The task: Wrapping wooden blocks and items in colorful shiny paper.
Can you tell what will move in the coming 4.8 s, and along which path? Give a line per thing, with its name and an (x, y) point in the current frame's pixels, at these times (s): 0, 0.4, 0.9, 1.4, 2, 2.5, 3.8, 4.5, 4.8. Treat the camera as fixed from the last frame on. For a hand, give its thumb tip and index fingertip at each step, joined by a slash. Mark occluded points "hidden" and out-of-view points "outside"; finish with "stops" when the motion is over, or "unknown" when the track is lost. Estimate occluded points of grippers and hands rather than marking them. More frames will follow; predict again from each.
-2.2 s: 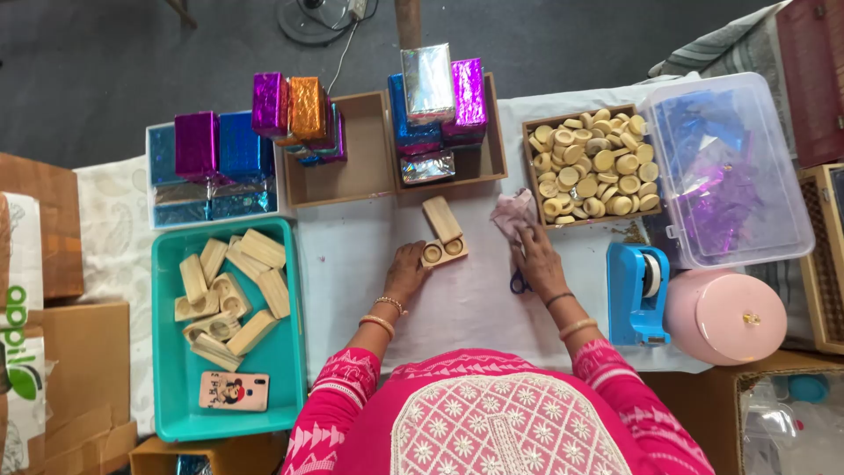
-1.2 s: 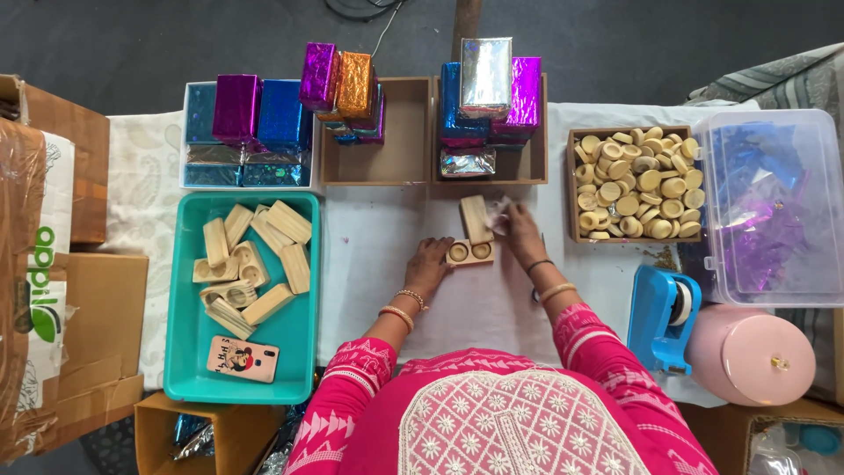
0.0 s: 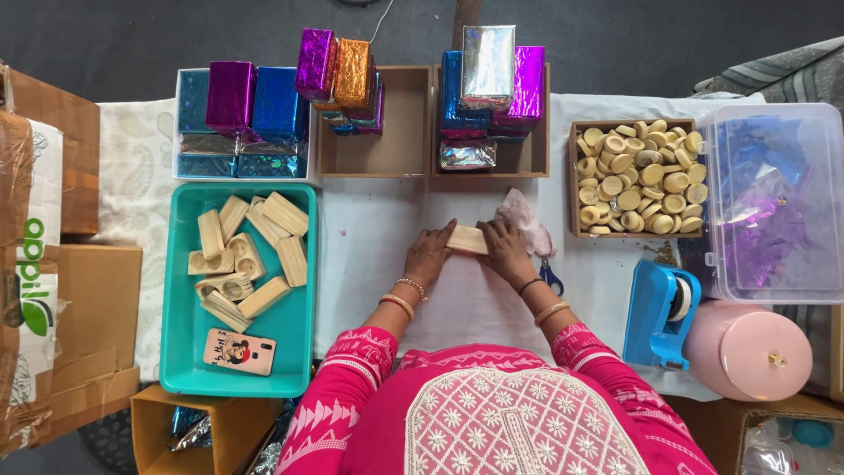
wooden box with swivel lid: (467, 239) (469, 232) (470, 230) (476, 208) stops
blue and silver foil sheet: (190, 426) (190, 426) (190, 426) (190, 426) (190, 426) (190, 426) (190, 426) (206, 397) (199, 406)
left hand: (450, 251)/(454, 218) (453, 250)/(446, 217) (463, 242)/(450, 212) (444, 280)/(436, 271) (418, 437)/(434, 446) (370, 468)/(368, 470) (194, 380)/(191, 383) (245, 377)/(229, 378) (253, 379)/(235, 370)
right hand: (479, 259)/(480, 223) (504, 248)/(513, 213) (492, 246)/(502, 205) (492, 239)/(502, 200) (494, 243)/(504, 201) (514, 230)/(531, 199) (486, 271)/(500, 264) (418, 251)/(440, 255) (309, 311)/(302, 304)

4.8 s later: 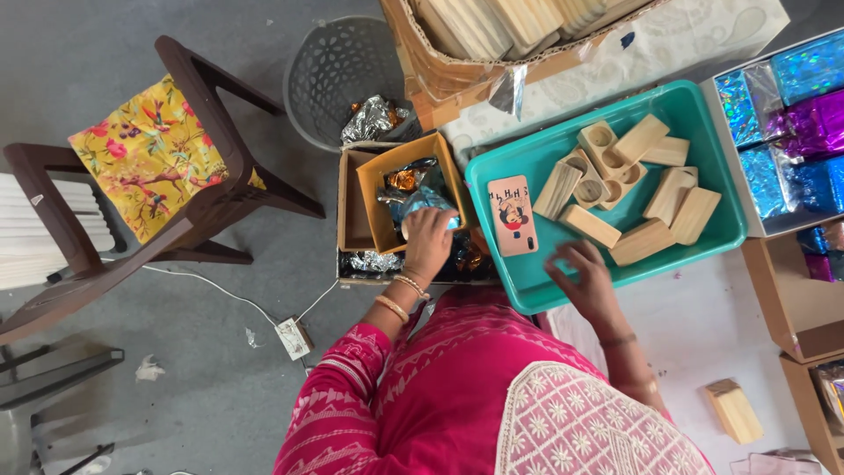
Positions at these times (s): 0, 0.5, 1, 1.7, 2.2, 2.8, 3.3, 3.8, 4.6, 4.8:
blue and silver foil sheet: (425, 206) (460, 223) (551, 229) (638, 325) (694, 407) (681, 416) (687, 399) (690, 402) (703, 404) (695, 398)
left hand: (448, 230)/(455, 213) (456, 230)/(439, 208) (444, 201)/(439, 196) (568, 265)/(584, 243) (676, 333)/(679, 326) (661, 342)/(650, 329) (630, 312)/(623, 308) (616, 324)/(608, 316) (618, 338)/(609, 321) (613, 335)/(608, 324)
right hand: (548, 270)/(551, 258) (481, 256)/(484, 235) (571, 239)/(577, 231) (639, 327)/(636, 314) (683, 404)/(701, 394) (674, 410)/(667, 417) (690, 415)/(683, 423) (727, 422)/(714, 423) (737, 431)/(726, 434) (734, 428)/(712, 434)

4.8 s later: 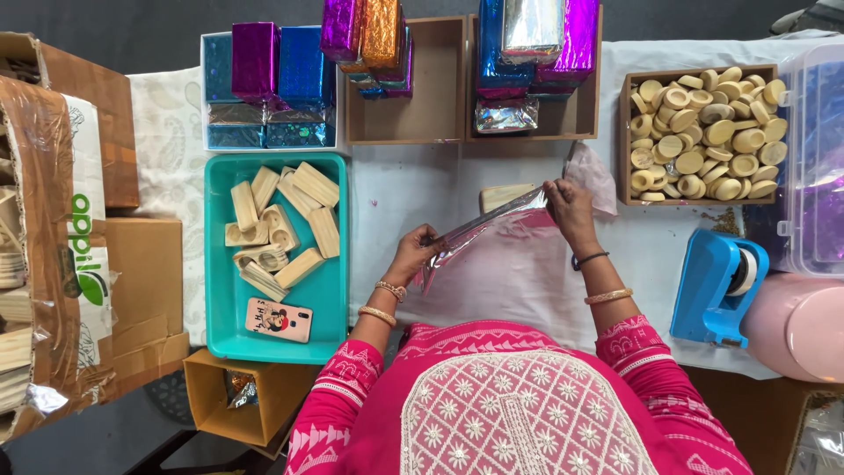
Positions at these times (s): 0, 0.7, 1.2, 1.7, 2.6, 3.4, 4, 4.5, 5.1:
wooden box with swivel lid: (505, 197) (505, 197) hidden hidden (514, 202) (510, 230) (512, 227) (510, 226) (524, 237)
blue and silver foil sheet: (484, 227) (498, 229) (494, 217) (501, 208) (473, 213) (491, 214) (483, 214) (492, 199) (486, 215)
left hand: (446, 243)/(436, 243) (444, 246)/(429, 248) (469, 222)/(475, 206) (482, 213)/(486, 200) (469, 223)/(455, 189) (491, 228)/(471, 183) (485, 228)/(486, 216) (465, 204)/(488, 182) (482, 186)/(481, 196)
right hand: (546, 183)/(550, 201) (539, 182)/(547, 200) (518, 174)/(531, 188) (532, 165)/(538, 176) (517, 220)/(515, 183) (523, 242)/(510, 227) (531, 210)/(517, 220) (529, 210)/(518, 212) (542, 220)/(536, 233)

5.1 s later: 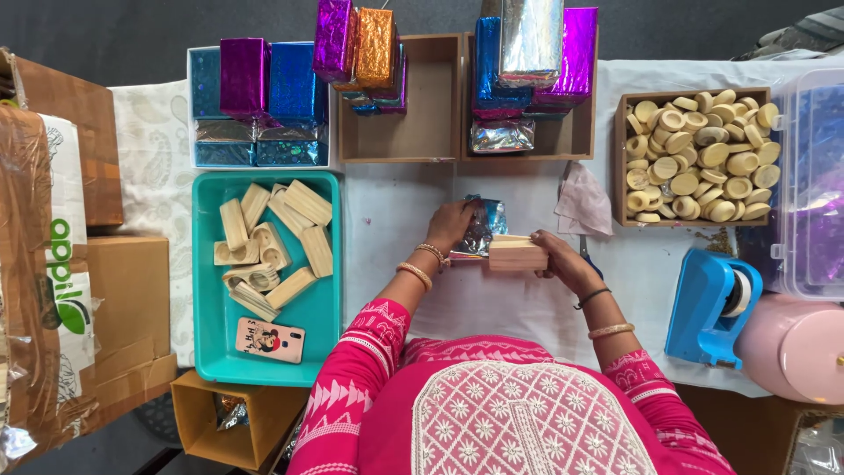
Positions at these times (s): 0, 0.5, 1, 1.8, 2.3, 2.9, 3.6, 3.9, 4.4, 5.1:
wooden box with swivel lid: (518, 253) (506, 242) (500, 251) (492, 242) (480, 229) (480, 225) (479, 226) (476, 228) (481, 220) (481, 220)
blue and silver foil sheet: (480, 230) (469, 236) (473, 245) (482, 222) (480, 212) (480, 223) (482, 230) (475, 221) stops
left hand: (476, 202)/(475, 210) (469, 201)/(473, 206) (481, 213)/(481, 218) (473, 206)/(474, 209) (459, 189)/(456, 188) (473, 280)/(444, 249) (456, 272)/(463, 263) (448, 255)/(457, 251) (464, 245)/(456, 220) (467, 248)/(466, 222)
right hand: (536, 235)/(530, 248) (514, 241)/(517, 242) (510, 244)/(507, 244) (504, 241)/(503, 232) (496, 225)/(502, 213) (498, 220)/(509, 211) (523, 251)/(518, 226) (503, 258)/(496, 232) (506, 248)/(502, 238) (510, 253)/(511, 235)

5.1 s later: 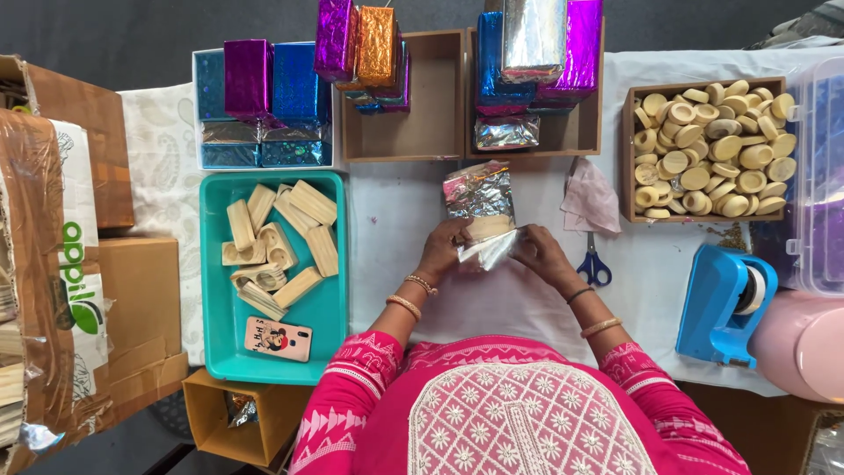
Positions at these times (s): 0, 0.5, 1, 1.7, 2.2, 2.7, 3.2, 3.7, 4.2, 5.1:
wooden box with swivel lid: (489, 227) (484, 224) (484, 217) (495, 216) (492, 215) (492, 215) (492, 213) (495, 211) (494, 214) (492, 218)
left hand: (474, 248)/(473, 222) (468, 223)/(463, 210) (464, 230)/(463, 217) (486, 246)/(486, 220) (483, 245)/(484, 212) (486, 241)/(482, 199) (484, 232)/(471, 189) (492, 244)/(494, 217) (490, 247)/(489, 214) (491, 242)/(473, 210)
right hand: (518, 253)/(519, 234) (504, 219)/(519, 214) (503, 211)/(517, 195) (529, 209)/(515, 204) (502, 239)/(498, 197) (506, 207)/(508, 190) (503, 224)/(510, 190) (502, 218)/(509, 187) (509, 206)/(515, 185) (504, 230)/(508, 206)

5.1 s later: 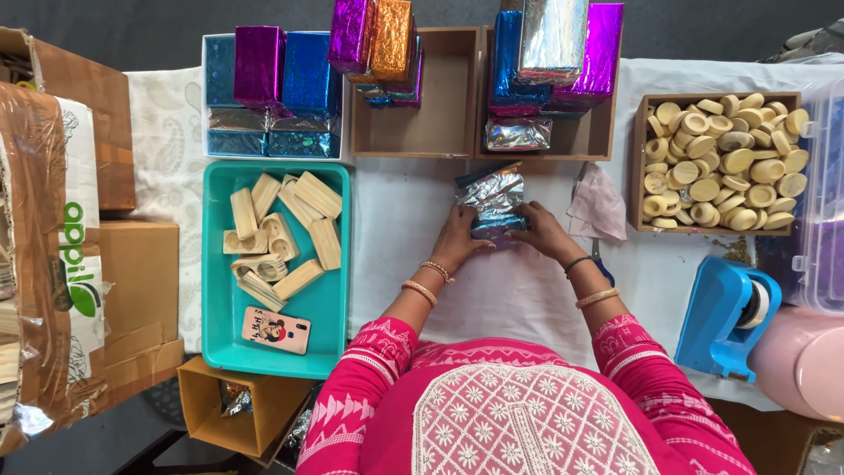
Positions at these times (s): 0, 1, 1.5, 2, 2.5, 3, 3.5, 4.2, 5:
blue and silver foil sheet: (492, 205) (490, 206) (491, 205) (490, 206) (492, 206) (493, 205) (499, 217) (492, 224) (494, 229)
left hand: (493, 247)/(477, 214) (472, 183)/(468, 173) (482, 187)/(479, 172) (476, 171)/(472, 167) (473, 178)/(476, 173) (470, 185)/(472, 172) (476, 204)/(481, 200) (477, 247)/(482, 243) (467, 245)/(469, 246)
right hand: (507, 236)/(512, 211) (501, 241)/(496, 222) (501, 240)/(495, 219) (500, 240)/(496, 221) (503, 240)/(496, 221) (503, 241)/(497, 222) (498, 238)/(497, 217) (524, 228)/(525, 212) (540, 242)/(529, 241)

